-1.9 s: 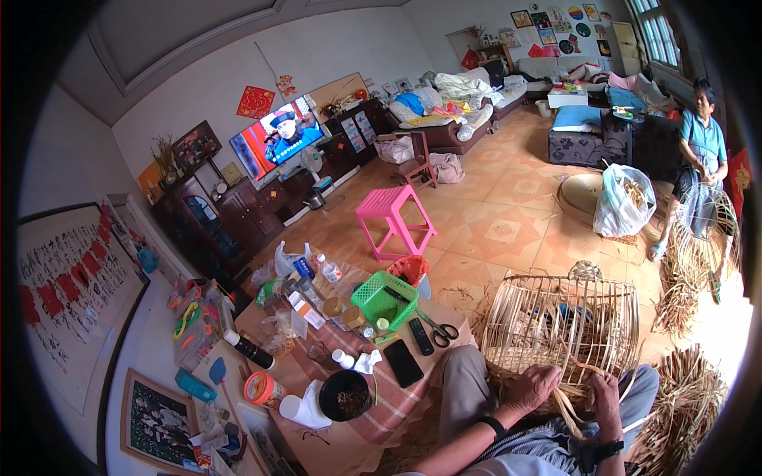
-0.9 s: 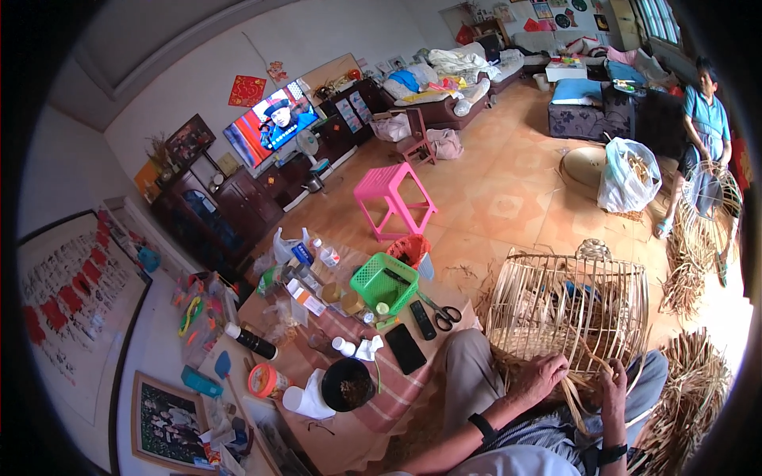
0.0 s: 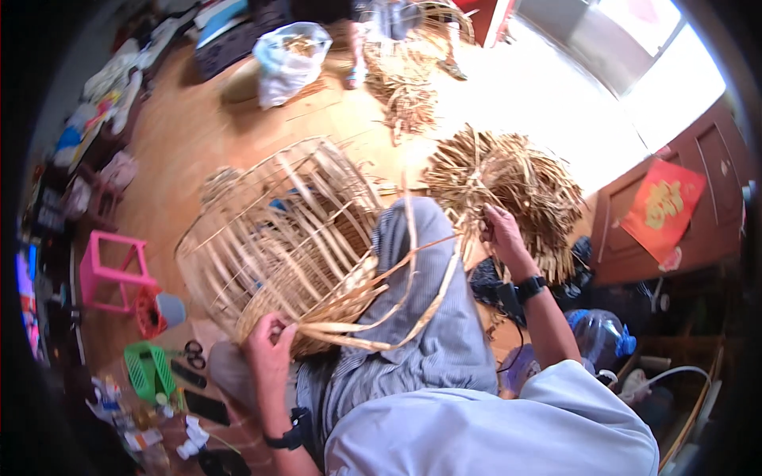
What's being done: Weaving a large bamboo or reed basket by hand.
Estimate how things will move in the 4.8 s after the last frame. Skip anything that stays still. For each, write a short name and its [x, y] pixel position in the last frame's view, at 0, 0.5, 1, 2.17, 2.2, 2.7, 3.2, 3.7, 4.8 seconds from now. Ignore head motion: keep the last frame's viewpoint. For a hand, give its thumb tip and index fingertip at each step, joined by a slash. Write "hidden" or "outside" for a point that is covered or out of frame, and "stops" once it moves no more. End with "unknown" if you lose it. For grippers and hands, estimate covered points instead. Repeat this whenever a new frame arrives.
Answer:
large partly woven reed basket: [283, 248] [281, 240] [283, 238] [284, 249] [283, 249] [282, 258] [271, 267] [252, 276] [263, 269]
long dried reed strip: hidden [455, 278] [461, 269] hidden hidden hidden [502, 198] [374, 296] [379, 294]
left hand: [291, 329]/[285, 319] [276, 341]/[267, 331] [269, 347]/[259, 338] [296, 340]/[287, 336] [299, 337]/[290, 333] [306, 326]/[298, 320] [311, 317]/[282, 302] [329, 330]/[319, 309] [332, 334]/[329, 329]
right hand: [488, 203]/[484, 214] [467, 299]/[468, 300] [456, 293]/[454, 291] [457, 284]/[452, 288] [457, 283]/[452, 288] [476, 269]/[474, 274] [516, 192]/[511, 190] [357, 315]/[355, 311] [347, 340]/[340, 327]

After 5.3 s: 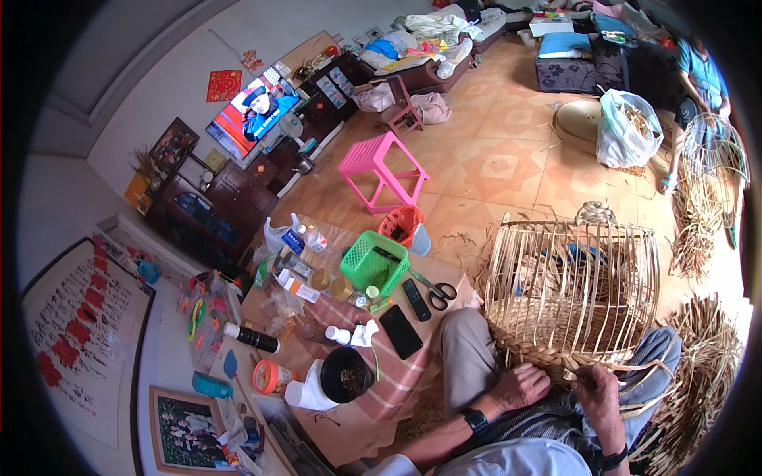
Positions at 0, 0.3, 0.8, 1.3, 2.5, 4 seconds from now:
left hand: [546, 381]/[540, 381] [552, 371]/[544, 374] [543, 339]/[543, 351] [563, 348]/[560, 330] [543, 343]/[547, 331] [563, 350]/[565, 341]
right hand: [576, 384]/[582, 377] [577, 379]/[582, 378] [612, 347]/[611, 342] [603, 360]/[610, 356] [597, 370]/[604, 361] [577, 355]/[580, 348]

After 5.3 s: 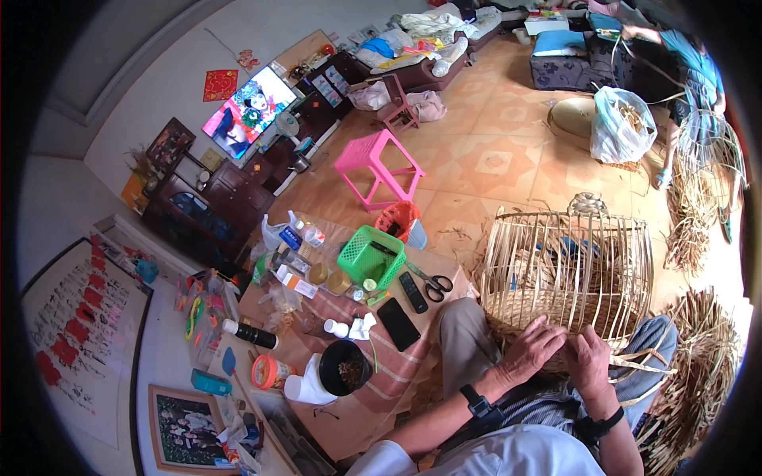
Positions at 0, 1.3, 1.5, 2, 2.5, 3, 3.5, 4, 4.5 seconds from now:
right hand: [566, 351]/[575, 348] [594, 352]/[595, 342] [595, 352]/[596, 344] [618, 355]/[625, 356] [566, 383]/[582, 364] [533, 388]/[542, 386] [582, 339]/[567, 353] [712, 352]/[711, 336] [597, 305]/[598, 308]

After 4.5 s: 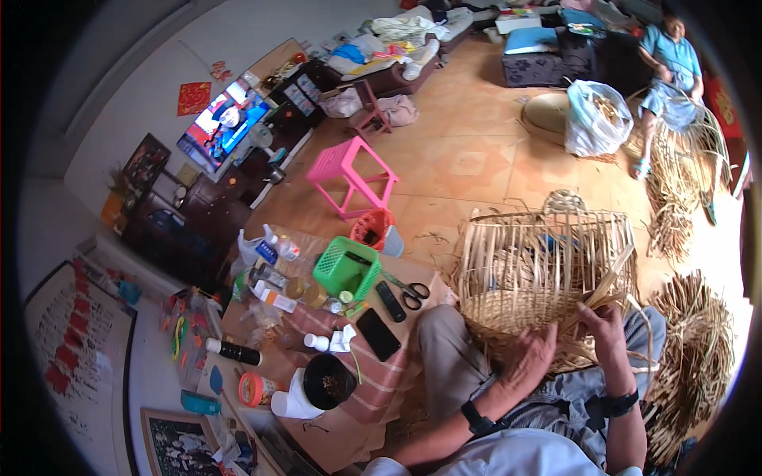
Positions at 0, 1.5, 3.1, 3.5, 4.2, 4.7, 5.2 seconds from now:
left hand: [547, 343]/[549, 330] [564, 352]/[556, 339] [560, 353]/[562, 347] [551, 348]/[564, 335] [555, 341]/[562, 334] [555, 341]/[562, 335] [552, 361]/[564, 341]
right hand: [579, 303]/[580, 305] [597, 333]/[601, 325] [597, 379]/[589, 397] [574, 373]/[575, 394] [662, 357]/[653, 358] [646, 381]/[639, 399] [570, 388]/[570, 388]

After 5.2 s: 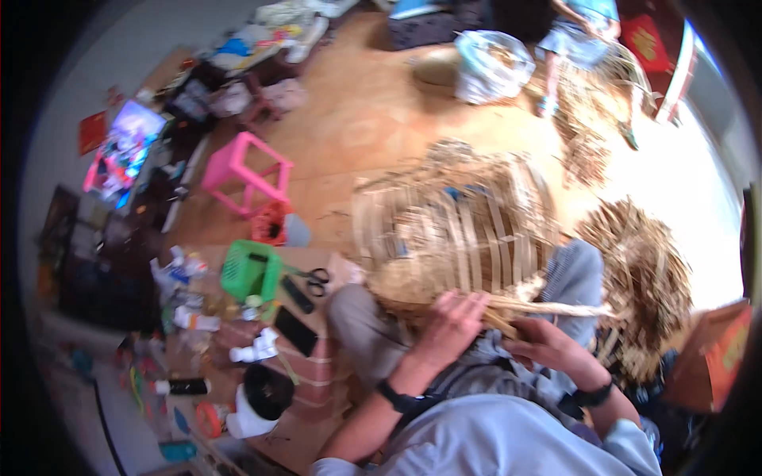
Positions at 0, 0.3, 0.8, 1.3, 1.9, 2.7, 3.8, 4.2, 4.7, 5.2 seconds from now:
left hand: [478, 319]/[485, 296] [489, 306]/[487, 294] [482, 301]/[479, 289] [502, 302]/[488, 273] [496, 302]/[490, 292] [509, 311]/[495, 288] [486, 294]/[471, 303] [432, 279]/[434, 271] [423, 297]/[433, 283] [438, 295]/[443, 282]
right hand: [504, 344]/[506, 343] [610, 282]/[596, 272] [500, 270]/[503, 267] [491, 251]/[496, 253] [496, 265]/[494, 260] [538, 295]/[542, 292] [506, 293]/[520, 299] [499, 284]/[489, 291] [545, 286]/[537, 294] [532, 344]/[523, 348]

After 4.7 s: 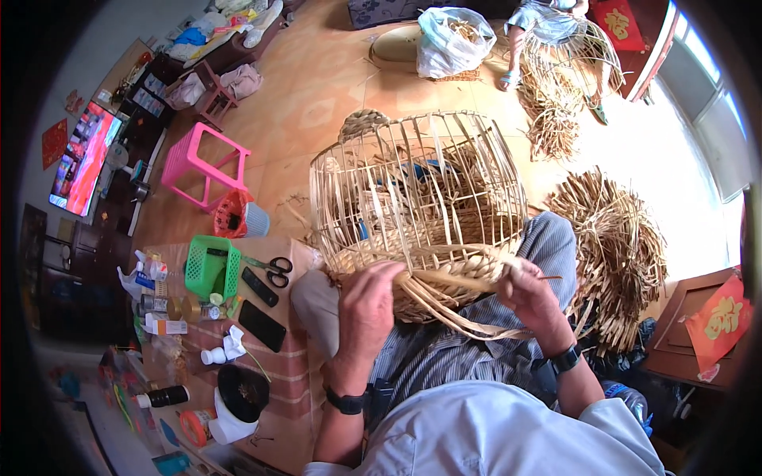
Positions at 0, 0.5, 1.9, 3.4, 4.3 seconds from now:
left hand: [387, 281]/[397, 266] [403, 278]/[407, 263] [398, 284]/[404, 269] [421, 266]/[414, 255] [429, 273]/[422, 253]
right hand: [518, 262]/[510, 271] [508, 323]/[498, 327] [483, 349]/[485, 324] [409, 305]/[415, 303] [435, 271]/[437, 267]

